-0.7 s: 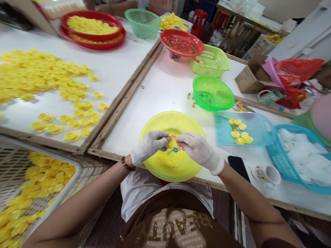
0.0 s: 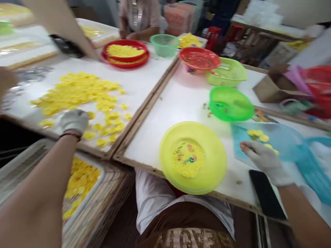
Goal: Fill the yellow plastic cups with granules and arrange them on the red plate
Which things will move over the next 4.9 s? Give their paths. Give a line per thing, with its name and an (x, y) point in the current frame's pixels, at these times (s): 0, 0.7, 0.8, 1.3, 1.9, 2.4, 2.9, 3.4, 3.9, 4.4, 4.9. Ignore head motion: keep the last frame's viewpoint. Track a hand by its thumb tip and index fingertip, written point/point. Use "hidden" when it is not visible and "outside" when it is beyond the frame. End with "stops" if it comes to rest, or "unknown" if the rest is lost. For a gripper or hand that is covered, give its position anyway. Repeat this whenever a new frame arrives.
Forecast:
small yellow plastic cup: hidden (239, 132) (216, 136) (175, 143) (189, 153) (185, 148) (191, 153) (169, 138) hidden hidden hidden
small yellow plastic cup: hidden hidden hidden hidden hidden hidden hidden hidden hidden (244, 140) (181, 146)
right hand: (238, 147)/(236, 146) (240, 135)/(240, 136) (219, 140)/(217, 140) (182, 170)/(174, 158) (194, 155)/(189, 155) (191, 171)/(187, 170) (197, 154)/(193, 153) unknown

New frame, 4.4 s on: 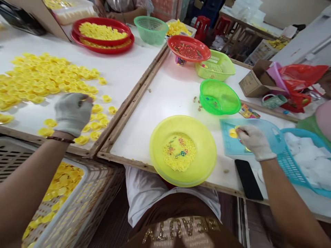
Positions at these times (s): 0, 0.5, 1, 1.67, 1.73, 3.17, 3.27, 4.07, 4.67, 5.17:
small yellow plastic cup: (233, 133) (174, 141) (180, 147) (183, 148) (183, 146) hidden hidden hidden hidden hidden
small yellow plastic cup: hidden hidden hidden hidden hidden hidden hidden (175, 139) (184, 148) (182, 145)
left hand: (106, 103)/(106, 101) (175, 142)/(172, 133) (181, 144)/(179, 149) (184, 143)/(182, 145) (184, 142)/(180, 145) unknown
right hand: (236, 132)/(234, 133) (183, 164)/(177, 156) (187, 156)/(182, 156) (191, 158)/(190, 154) (189, 156)/(189, 155) (244, 141)/(246, 138) (242, 141)/(243, 140) (178, 162)/(170, 155) (189, 150)/(185, 150) (185, 164)/(182, 164)

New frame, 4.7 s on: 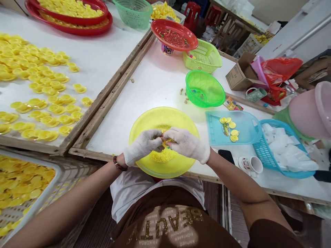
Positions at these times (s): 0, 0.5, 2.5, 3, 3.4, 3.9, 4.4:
small yellow plastic cup: hidden hidden hidden hidden (166, 131) (153, 129) (163, 140)
left hand: (165, 139)/(165, 141) (159, 136)/(161, 136) unknown
right hand: (170, 142)/(166, 143) (168, 157)/(165, 158) unknown

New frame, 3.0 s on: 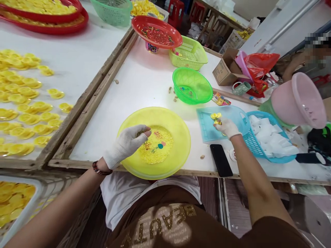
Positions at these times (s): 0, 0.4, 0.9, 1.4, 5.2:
small yellow plastic cup: hidden (153, 132) (139, 131) (151, 141) hidden
left hand: (152, 132)/(152, 131) (154, 136)/(153, 132) (135, 129)/(140, 129) (151, 139)/(152, 141) (189, 136)/(188, 138)

